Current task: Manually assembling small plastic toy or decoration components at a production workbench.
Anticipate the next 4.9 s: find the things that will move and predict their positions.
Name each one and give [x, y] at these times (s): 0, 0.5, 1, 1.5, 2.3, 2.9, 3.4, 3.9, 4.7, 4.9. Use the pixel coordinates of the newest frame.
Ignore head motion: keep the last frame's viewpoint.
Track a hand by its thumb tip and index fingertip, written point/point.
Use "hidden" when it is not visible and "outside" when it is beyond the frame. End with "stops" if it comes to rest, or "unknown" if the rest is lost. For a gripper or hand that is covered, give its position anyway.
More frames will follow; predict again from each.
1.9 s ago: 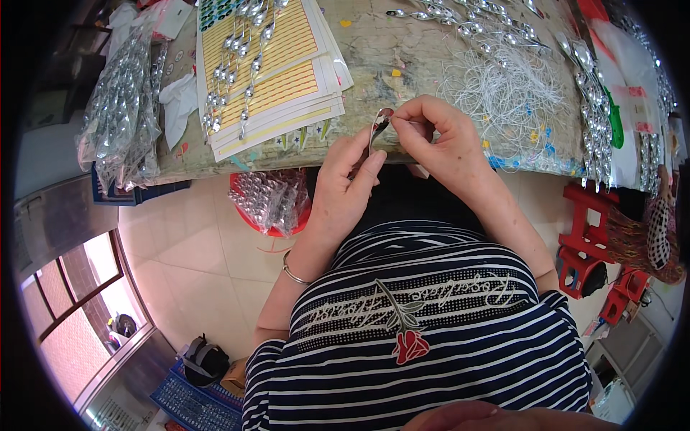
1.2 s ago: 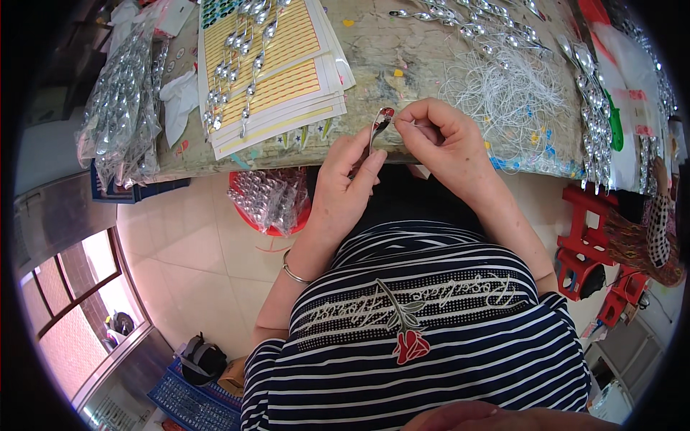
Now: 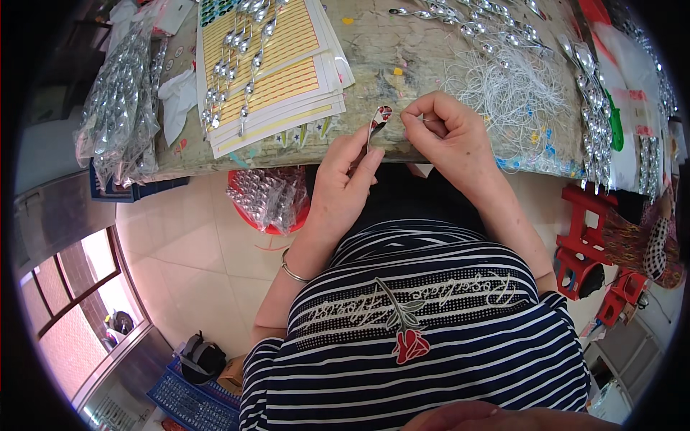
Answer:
silver twisted spiral rod: [371, 131] [369, 132] [371, 132] [371, 133] [380, 138] [384, 141] [385, 145] [387, 144] [395, 152] [397, 149]
thin white string: [418, 116] [416, 117] [410, 121] [410, 120] [407, 123] [403, 128] [402, 132] [402, 129] [406, 137] [399, 139]
left hand: [378, 157]/[375, 126] [378, 155]/[372, 128] [378, 157]/[374, 128] [379, 158]/[374, 128] [385, 162]/[384, 124] [383, 166]/[387, 127] [383, 168]/[390, 132] [382, 169]/[390, 134] [388, 173]/[396, 144] [390, 166]/[396, 143]
right hand: [407, 121]/[409, 119] [405, 121]/[408, 121] [399, 124]/[399, 122] [400, 124]/[398, 122] [403, 128]/[403, 123] [404, 140]/[405, 126] [417, 131]/[406, 118] [408, 136]/[401, 123] [411, 127]/[406, 131] [409, 133]/[404, 135]

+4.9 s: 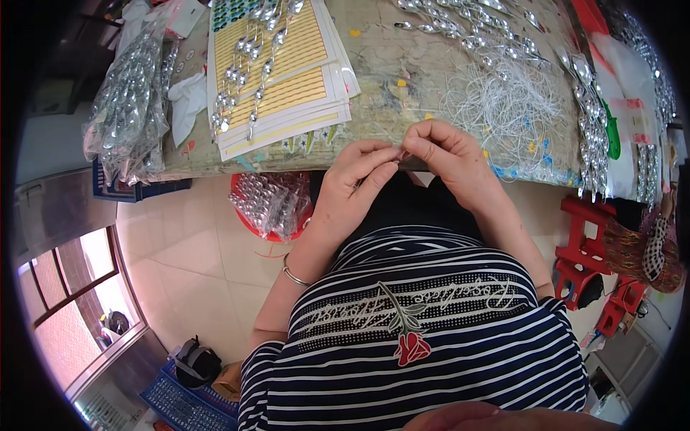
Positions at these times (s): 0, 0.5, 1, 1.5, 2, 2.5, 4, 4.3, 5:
silver twisted spiral rod: [399, 157] [312, 218] [290, 210] [370, 179] [309, 184] [311, 182] [301, 227] [312, 204] [311, 187]
thin white string: [401, 148] [402, 153] [397, 172] [430, 159] [415, 159] [422, 150] [424, 152] [435, 130] [428, 118]
left hand: [393, 174]/[399, 152] [402, 166]/[405, 160] [364, 167]/[365, 165] [365, 175]/[367, 177] [406, 169]/[409, 166] [401, 176]/[403, 175] [396, 179]/[399, 178] [418, 144]/[421, 144] [423, 136]/[426, 135]
right hand: [411, 142]/[406, 144] [409, 148]/[404, 150] [431, 183]/[424, 182] [502, 153]/[493, 151] [430, 162]/[428, 160] [455, 132]/[451, 128] [458, 101]/[436, 108] [453, 121]/[443, 121] [439, 122]/[430, 113]

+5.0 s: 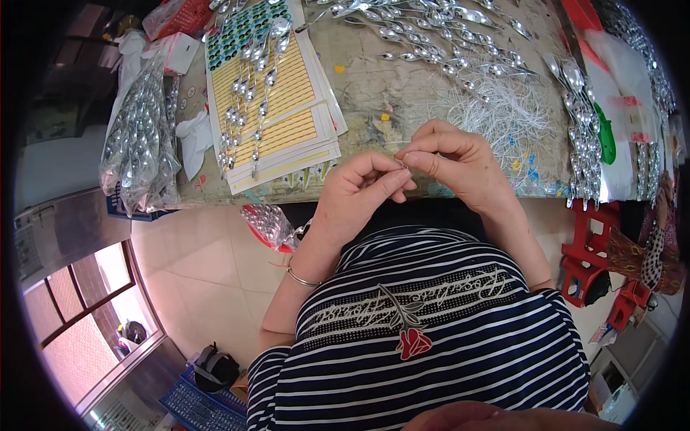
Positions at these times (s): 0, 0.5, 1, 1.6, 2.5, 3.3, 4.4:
silver twisted spiral rod: [305, 226] [302, 220] [302, 208] [302, 206] [300, 212] hidden [297, 215]
thin white string: [402, 159] [397, 146] [397, 137] [394, 142] [394, 146] stops
left hand: [399, 176]/[402, 174] [397, 167]/[401, 162] [390, 147]/[394, 144] [388, 150]/[394, 150] [388, 154]/[392, 153] unknown
right hand: [412, 164]/[403, 156] [410, 152]/[403, 148] [413, 129]/[402, 133] [405, 143]/[396, 138] [404, 149]/[397, 144] [406, 153]/[398, 143] [401, 151]/[392, 143]

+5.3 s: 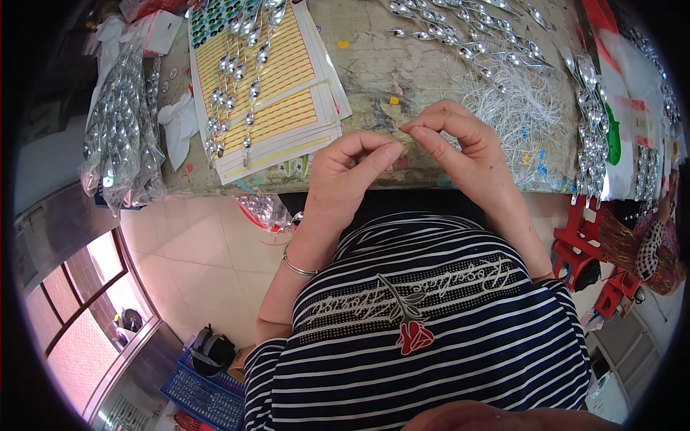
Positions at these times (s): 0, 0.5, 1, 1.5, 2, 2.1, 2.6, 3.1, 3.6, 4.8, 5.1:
thin white string: [404, 138] [402, 140] [402, 143] [403, 141] [404, 141] [404, 142] [407, 149] [404, 145] [408, 144] [387, 140] [387, 141]
left hand: [395, 151]/[398, 147] [395, 150]/[397, 147] [398, 152]/[400, 148] [396, 151]/[397, 148] [389, 153]/[391, 148] [389, 154]/[389, 150] [394, 158]/[395, 154] [393, 155]/[395, 154] [396, 157]/[395, 155] [380, 150]/[383, 146] [380, 151]/[385, 145]

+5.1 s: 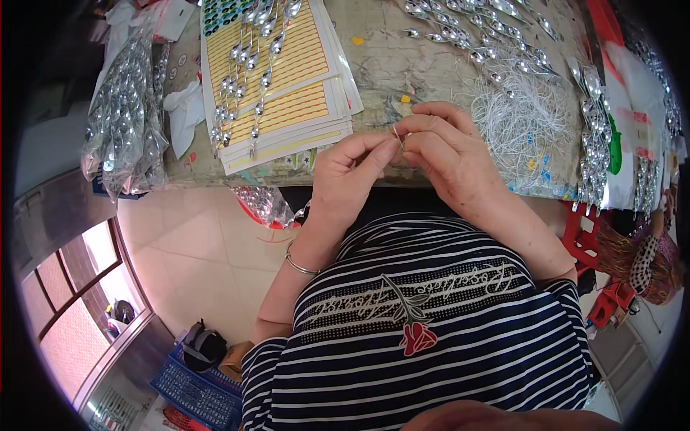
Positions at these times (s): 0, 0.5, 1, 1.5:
right hand: [413, 158]/[411, 147] [409, 157]/[408, 145] [417, 130]/[420, 130] [407, 128]/[408, 133]

